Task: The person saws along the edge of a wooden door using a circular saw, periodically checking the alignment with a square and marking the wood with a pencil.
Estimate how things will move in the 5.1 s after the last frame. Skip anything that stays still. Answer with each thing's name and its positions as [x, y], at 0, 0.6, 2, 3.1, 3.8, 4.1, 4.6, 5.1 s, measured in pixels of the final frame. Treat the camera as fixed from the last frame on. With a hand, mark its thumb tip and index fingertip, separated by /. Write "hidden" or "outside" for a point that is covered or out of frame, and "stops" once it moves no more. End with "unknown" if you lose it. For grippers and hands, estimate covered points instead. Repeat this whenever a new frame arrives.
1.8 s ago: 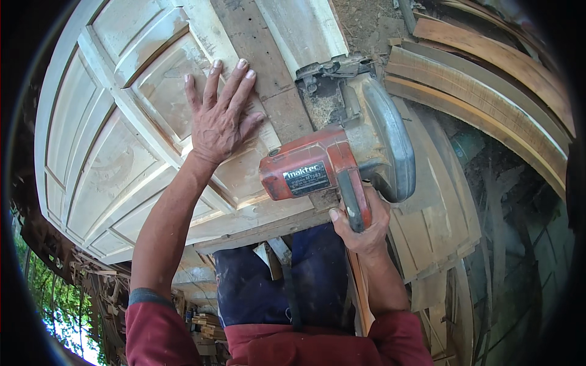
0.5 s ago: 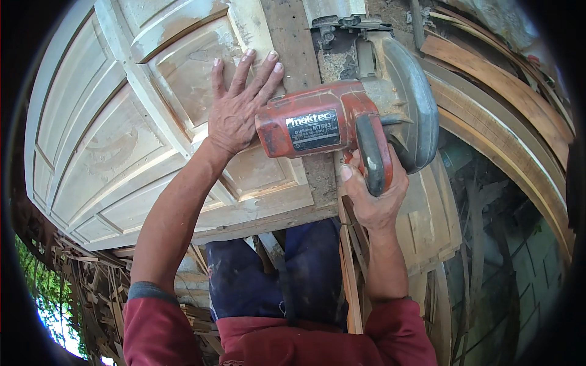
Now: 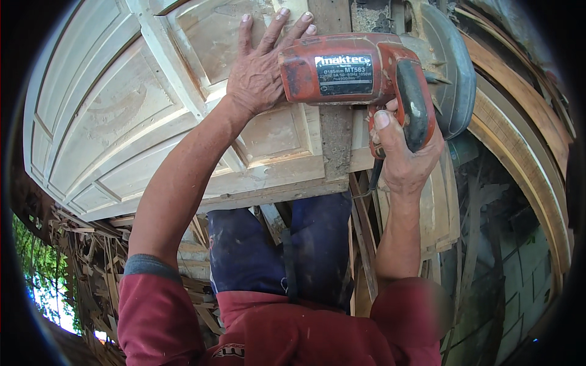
red Maktec circular saw: [389, 64] [393, 38] [365, 184] [364, 182] [370, 169] [372, 163] [374, 156] [376, 148]
left hand: [315, 75]/[319, 30] [313, 80]/[318, 40] [282, 199]/[289, 174] [284, 201]/[291, 176] stops
right hand: [378, 112]/[391, 106] [390, 83]/[400, 79] [353, 228]/[362, 221] [350, 227]/[361, 218] [355, 217]/[367, 209] [356, 214]/[368, 208] [360, 211]/[370, 202] [360, 206]/[371, 196]

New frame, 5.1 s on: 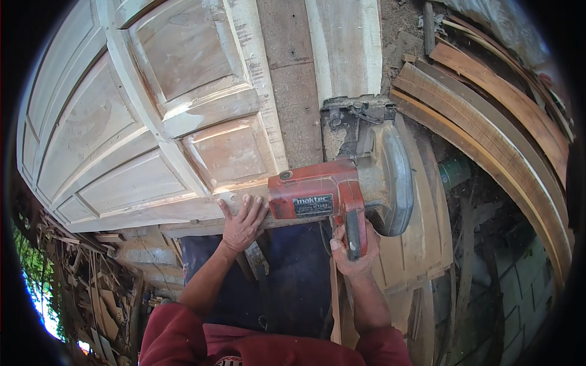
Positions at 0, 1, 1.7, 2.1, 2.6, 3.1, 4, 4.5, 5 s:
red Maktec circular saw: [350, 174] [350, 164] [353, 152] [354, 145] [355, 138] [355, 130] [354, 109] [353, 94] [354, 91]
left hand: [261, 231]/[267, 204] [260, 228]/[268, 209] [263, 228]/[271, 207] [263, 227]/[272, 208] [264, 228]/[272, 207] [259, 45]/outside [272, 47]/outside stops
right hand: [332, 240]/[345, 229] [327, 235]/[346, 213] [331, 224]/[349, 213] [331, 220]/[350, 205] [334, 213]/[351, 200] [331, 207]/[352, 190] [328, 186]/[350, 174] [327, 173]/[351, 163] [327, 169]/[347, 160]

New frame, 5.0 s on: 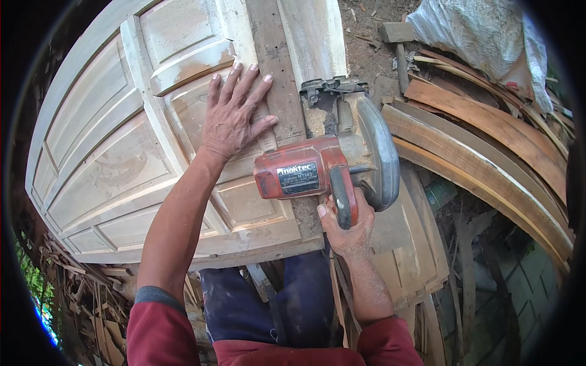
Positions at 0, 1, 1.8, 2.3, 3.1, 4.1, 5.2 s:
red Maktec circular saw: [335, 153] [337, 165] [338, 161] [337, 156] [337, 154] [338, 135] [336, 125]
left hand: [276, 119]/[271, 78] [246, 263]/[251, 246] [246, 263]/[255, 249] [246, 259]/[254, 239] [285, 89]/[286, 49] [274, 91]/[267, 45] [275, 100]/[269, 54]
right hand: [320, 208]/[334, 201] [331, 208]/[341, 202] [328, 206]/[339, 201] [325, 203]/[335, 197] [323, 206]/[337, 196] [310, 191]/[332, 180] [309, 178]/[326, 166]

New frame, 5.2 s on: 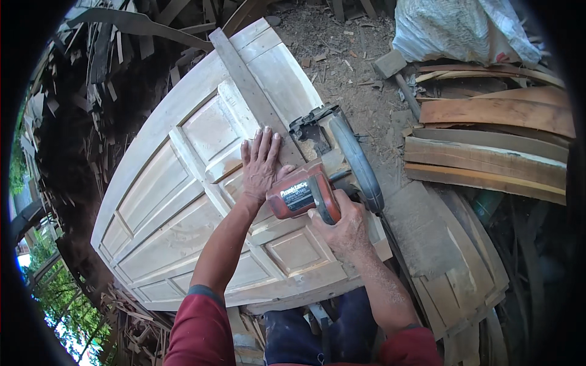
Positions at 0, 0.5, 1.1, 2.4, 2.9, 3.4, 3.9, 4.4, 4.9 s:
red Maktec circular saw: [320, 169] [321, 168] [318, 166] [304, 147] [295, 132] [320, 164] [323, 173] [310, 152] [297, 134]
left hand: [290, 164]/[273, 132] [294, 168]/[280, 136] [299, 187]/[280, 157] [310, 191]/[292, 167] [309, 187]/[283, 164] [307, 190]/[296, 164] [307, 192]/[290, 164] [310, 189]/[299, 164] [312, 188]/[291, 166]
right hand: [311, 212]/[324, 201] [315, 207]/[327, 198] [312, 202]/[324, 195] [301, 175]/[311, 166] [289, 153]/[297, 145] [316, 196]/[326, 190] [323, 210]/[334, 204] [312, 187]/[322, 181] [296, 160]/[306, 151]

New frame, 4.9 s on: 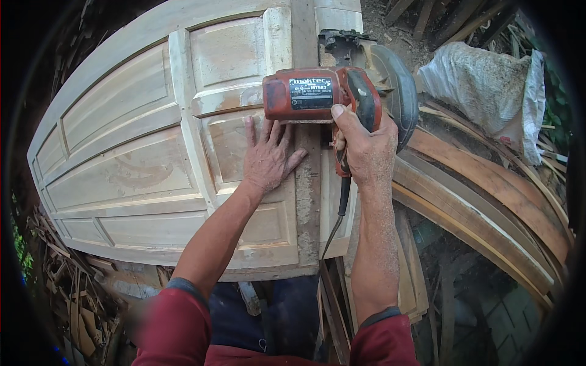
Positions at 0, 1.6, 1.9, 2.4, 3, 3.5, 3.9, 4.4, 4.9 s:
red Maktec circular saw: [346, 87] [348, 75] [348, 64] [347, 53] [343, 33] [333, 30] [333, 21] [343, 18] [344, 9]
right hand: [336, 111]/[340, 108] [340, 96]/[341, 91] [341, 80]/[342, 78] [344, 60]/[343, 65] [344, 25]/[344, 34] [345, 1]/[348, 20] outside/[351, 1] outside outside

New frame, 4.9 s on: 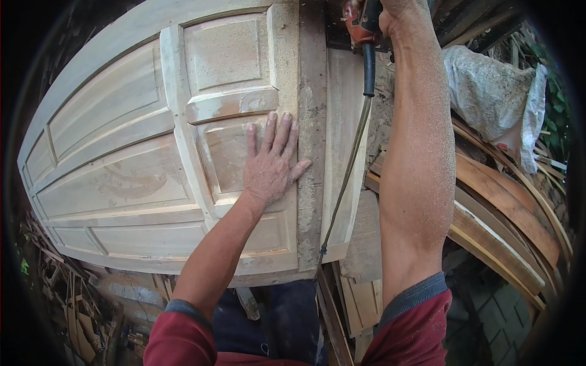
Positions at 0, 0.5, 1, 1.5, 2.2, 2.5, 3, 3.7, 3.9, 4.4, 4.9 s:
red Maktec circular saw: [359, 14] outside [444, 88] [426, 294] [421, 314] [418, 312] [412, 313] outside outside hidden hidden
large L-shaped wooden square: [313, 135] [313, 135] [313, 135] [313, 135] [313, 135] [313, 135] [308, 173] [151, 345] [78, 299] [109, 330] [136, 353]
left hand: [308, 162]/[294, 124] [307, 163]/[292, 126] [303, 161]/[289, 123] [306, 156]/[291, 120] [336, 241]/[332, 235] [332, 244]/[331, 235] [267, 273]/[269, 258] [218, 354]/[207, 350] [169, 351]/[147, 346] [150, 355]/[140, 348] outside/[166, 363]
right hand: outside outside [460, 100]/[452, 99] [432, 309]/[435, 297] [425, 328]/[429, 319] [424, 326]/[428, 316] [422, 324]/[424, 319] outside outside unknown

